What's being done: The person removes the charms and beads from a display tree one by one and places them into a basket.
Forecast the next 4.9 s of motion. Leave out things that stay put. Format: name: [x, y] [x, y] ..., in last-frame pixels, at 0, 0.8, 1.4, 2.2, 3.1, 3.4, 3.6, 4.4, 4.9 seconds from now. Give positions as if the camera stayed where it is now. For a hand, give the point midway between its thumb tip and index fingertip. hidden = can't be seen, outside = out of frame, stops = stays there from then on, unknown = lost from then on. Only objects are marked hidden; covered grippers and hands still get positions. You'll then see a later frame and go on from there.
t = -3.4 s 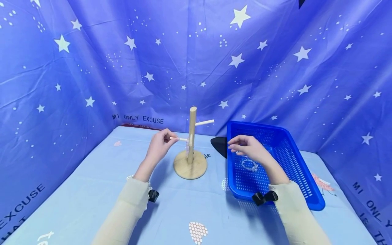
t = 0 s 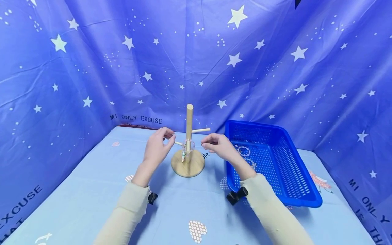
pale pink bead bracelet: [189, 146] [189, 146] [190, 145] [189, 150] [190, 154] [190, 155] [190, 156] [191, 159] [195, 160]
right hand: [205, 144] [200, 143] [197, 144] [194, 147] [193, 151] [193, 152] [192, 152] [194, 155] [199, 156]

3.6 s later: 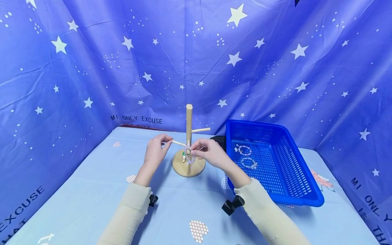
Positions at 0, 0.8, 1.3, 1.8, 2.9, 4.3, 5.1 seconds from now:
pale pink bead bracelet: [190, 156] [191, 159] [195, 160] [211, 155] [241, 152] [242, 179] [242, 179]
right hand: [193, 152] [195, 155] [199, 156] [217, 151] [248, 147] [253, 164] [236, 160]

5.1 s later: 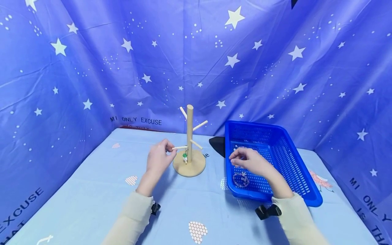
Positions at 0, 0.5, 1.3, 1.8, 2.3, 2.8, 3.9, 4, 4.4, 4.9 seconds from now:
green charm keychain: [185, 157] [185, 157] [185, 157] [187, 154] [187, 154] [186, 154] [180, 162] [182, 162] [202, 154] [242, 140]
left hand: [177, 149] [183, 152] [175, 110] [179, 110] stops
right hand: [234, 161] [212, 158] [192, 159] [193, 152] [191, 152] [190, 152] [185, 157] [188, 156] [211, 146] [251, 129]

